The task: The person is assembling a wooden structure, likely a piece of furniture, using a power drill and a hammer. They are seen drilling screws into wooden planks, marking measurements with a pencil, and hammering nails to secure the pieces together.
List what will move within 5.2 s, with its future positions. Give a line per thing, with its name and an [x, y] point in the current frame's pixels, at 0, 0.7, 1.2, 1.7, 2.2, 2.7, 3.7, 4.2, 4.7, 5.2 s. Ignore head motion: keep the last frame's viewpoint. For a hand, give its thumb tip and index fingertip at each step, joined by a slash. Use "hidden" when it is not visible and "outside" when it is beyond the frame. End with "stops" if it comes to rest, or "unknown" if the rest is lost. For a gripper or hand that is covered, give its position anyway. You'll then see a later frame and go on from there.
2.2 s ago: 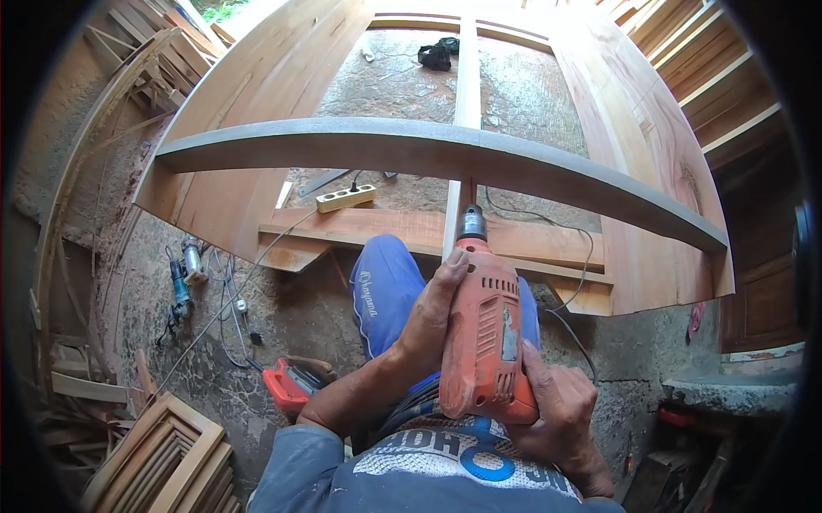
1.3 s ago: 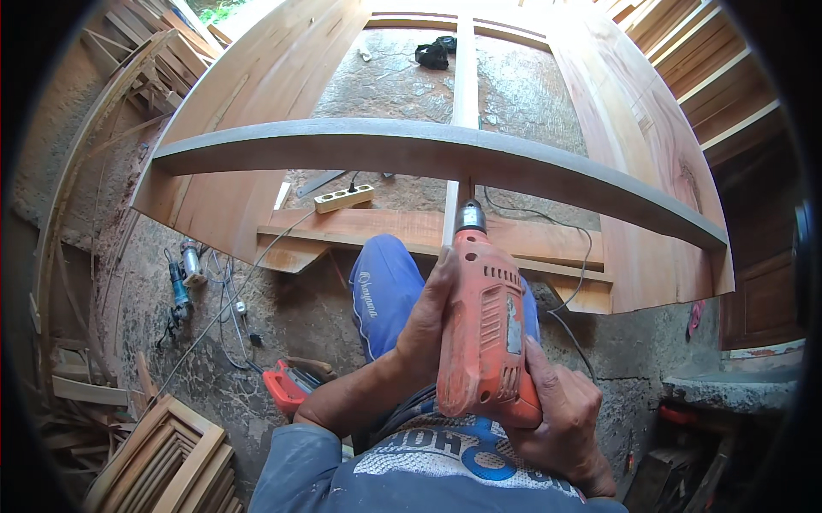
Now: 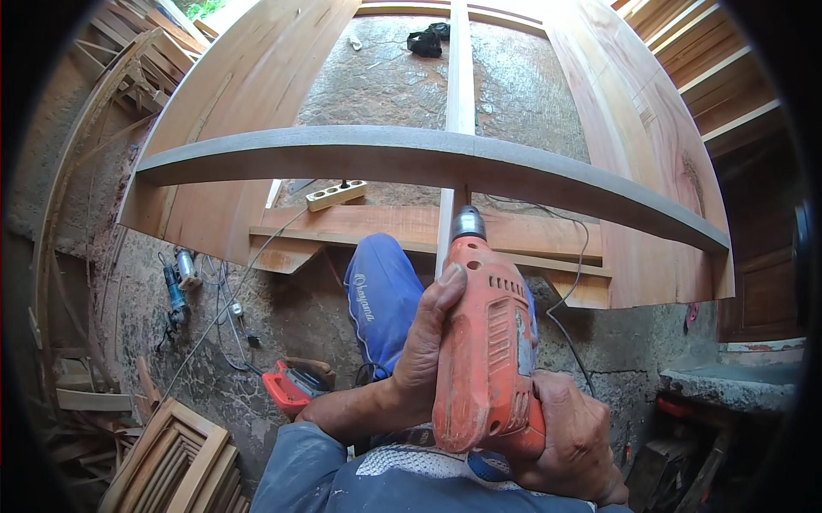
orange corded power drill: [484, 344] [476, 342] [478, 341] [479, 339] [478, 336] [477, 331] [475, 325] [482, 331] [568, 365] [532, 334]
left hand: [440, 260]/[508, 283] [430, 261]/[513, 287] [444, 258]/[507, 282] [427, 258]/[511, 285] [427, 255]/[512, 279] [432, 252]/[509, 277] [426, 248]/[505, 271] [432, 261]/[509, 283] [579, 338]/[591, 325] [484, 317]/[491, 316]
right hand: [483, 441]/[527, 381] [481, 446]/[529, 372] [475, 446]/[521, 384] [488, 440]/[524, 379] [488, 438]/[526, 377] [495, 432]/[524, 373] [488, 426]/[516, 366] [510, 424]/[532, 358] [539, 415]/[570, 370] [524, 382]/[559, 340]

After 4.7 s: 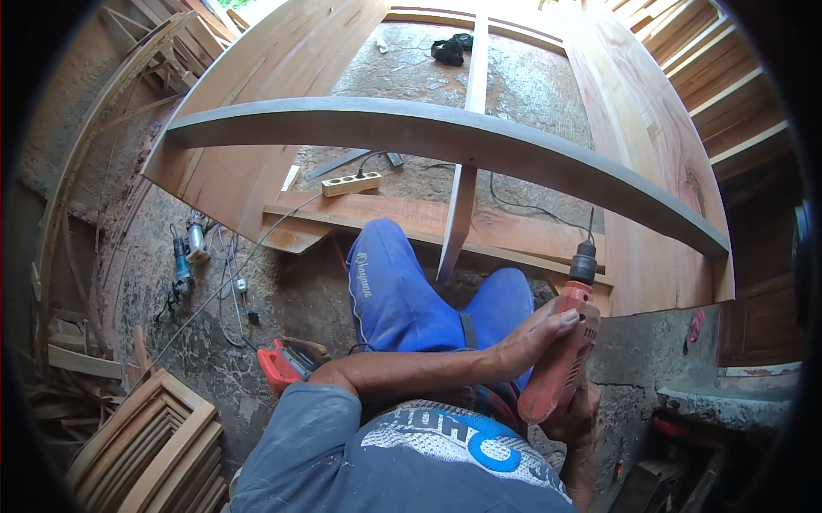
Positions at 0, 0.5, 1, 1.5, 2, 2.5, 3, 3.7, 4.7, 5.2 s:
orange corded power drill: [565, 349] [533, 326] [539, 280] [550, 282] [535, 231] [514, 212] [521, 215] [514, 205] hidden hidden
left hand: [576, 314]/[589, 309] [484, 302]/[491, 305] [408, 209]/[409, 187] [503, 225]/[461, 155] [472, 232]/[446, 166] [431, 221]/[402, 172] [410, 208]/[400, 191] [440, 218]/[429, 198] [417, 248]/[404, 234] [415, 223]/[403, 232]
right hand: [533, 403]/[566, 356] [520, 376]/[557, 333] [541, 329]/[563, 278] [547, 298]/[562, 244] [549, 259]/[549, 222] [516, 246]/[521, 207] [519, 248]/[525, 212] [513, 238]/[522, 202] [538, 255]/[549, 226] [534, 235]/[544, 207]

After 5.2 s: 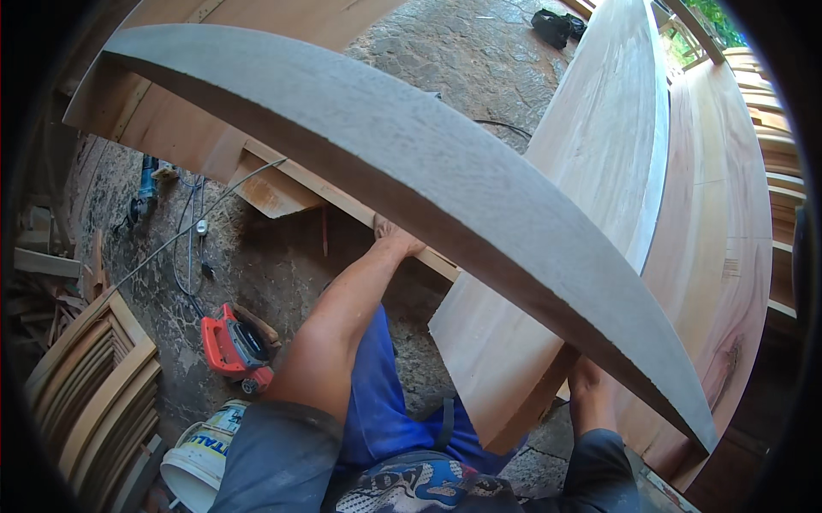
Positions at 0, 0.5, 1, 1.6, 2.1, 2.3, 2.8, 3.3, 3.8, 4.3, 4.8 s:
left hand: [434, 221]/[416, 223] [420, 219]/[404, 234] [418, 221]/[400, 235] [410, 225]/[389, 236] [402, 225]/[381, 232] [399, 227]/[379, 233] [410, 240]/[396, 244] [432, 295]/[443, 319] [428, 302]/[435, 323] [414, 291]/[422, 311] [407, 288]/[416, 306]
right hand: [564, 318]/[591, 290] [575, 343]/[599, 315] [568, 345]/[590, 318] [484, 295]/[501, 280] [483, 287]/[502, 265] [482, 289]/[503, 267] [485, 288]/[504, 266] [508, 259]/[519, 255] [532, 232]/[543, 229] [523, 221]/[532, 220] [513, 216]/[525, 218]

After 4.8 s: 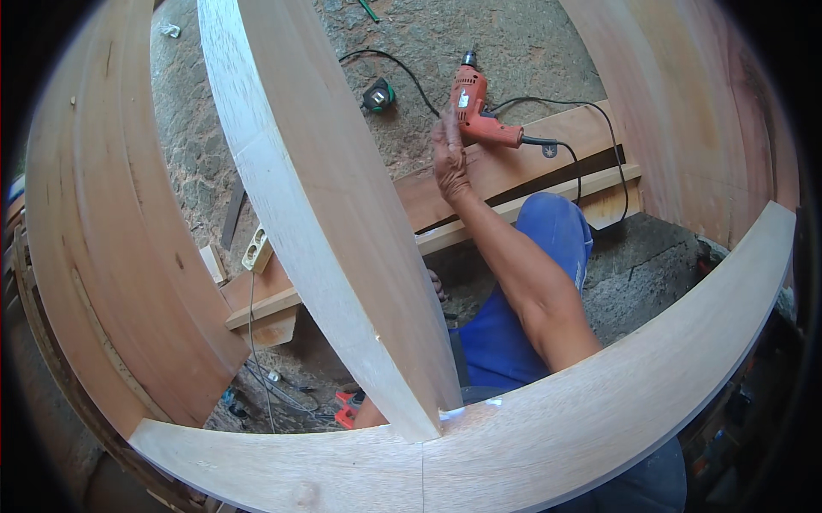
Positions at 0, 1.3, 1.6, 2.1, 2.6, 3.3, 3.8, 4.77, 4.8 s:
left hand: [410, 271]/[432, 270] [334, 305]/[330, 294] [354, 293]/[339, 278] [383, 349]/[382, 325] outside/[330, 378] [430, 457]/[358, 406] [419, 457]/[370, 411] [421, 456]/[343, 349] [389, 474]/[321, 326]
right hand: [406, 148]/[421, 125] [460, 236]/[463, 202] [527, 320]/[535, 290] [614, 370]/[661, 346] unknown

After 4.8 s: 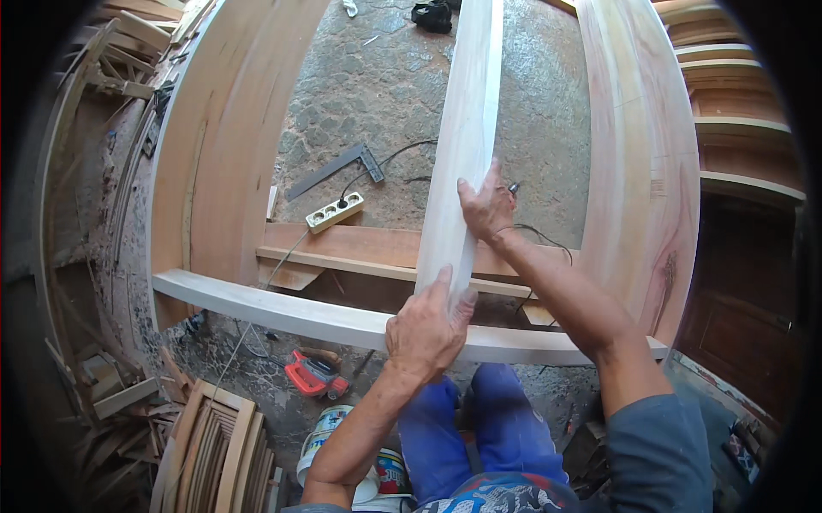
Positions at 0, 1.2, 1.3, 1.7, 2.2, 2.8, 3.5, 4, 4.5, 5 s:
green pencil: hidden [474, 124] [472, 127] [486, 181] [605, 310] [518, 280] [507, 260] [506, 259] [559, 424] [492, 333]
left hand: [476, 295]/[442, 267] [486, 123]/[472, 104] [484, 125]/[471, 106] [487, 116]/[472, 104] [478, 158]/[459, 165] [388, 262]/[378, 277] [385, 265]/[374, 283] [389, 266]/[376, 283] [389, 263]/[373, 278] [396, 270]/[383, 264]
right hand: [462, 183]/[495, 164] [462, 146]/[468, 131] [464, 146]/[471, 137] [489, 187]/[496, 191] [600, 319]/[592, 295] [505, 270]/[508, 269] [481, 252]/[481, 250] [477, 253]/[478, 251] [512, 425]/[515, 416] [444, 287]/[445, 284]

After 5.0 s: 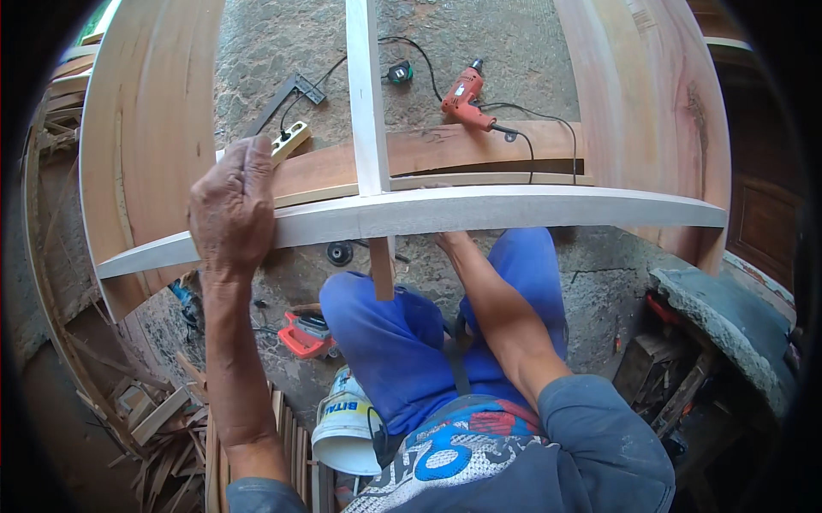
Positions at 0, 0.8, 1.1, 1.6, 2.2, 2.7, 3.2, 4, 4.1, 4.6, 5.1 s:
green pencil: [468, 217] [426, 180] [427, 186] [440, 185] [428, 187] [430, 185] [431, 183] [429, 183] [430, 184] [430, 173] [426, 162]
left hand: [259, 137]/[264, 147] [280, 154]/[283, 159] [280, 175]/[278, 170] [286, 177]/[290, 172] [286, 176]/[285, 178] [290, 174]/[286, 174] [287, 175]/[285, 175] [287, 177]/[286, 172] [286, 176]/[284, 173] [286, 179]/[276, 177] [291, 167]/[287, 173]
right hand: [418, 189]/[420, 186] [403, 179]/[406, 180] [405, 184]/[408, 183] [410, 185]/[412, 183] [406, 184]/[408, 183] [406, 183]/[408, 181] [409, 183]/[411, 181] [408, 183]/[410, 182] [407, 183]/[409, 182] [407, 172]/[407, 174] [407, 173]/[409, 177]

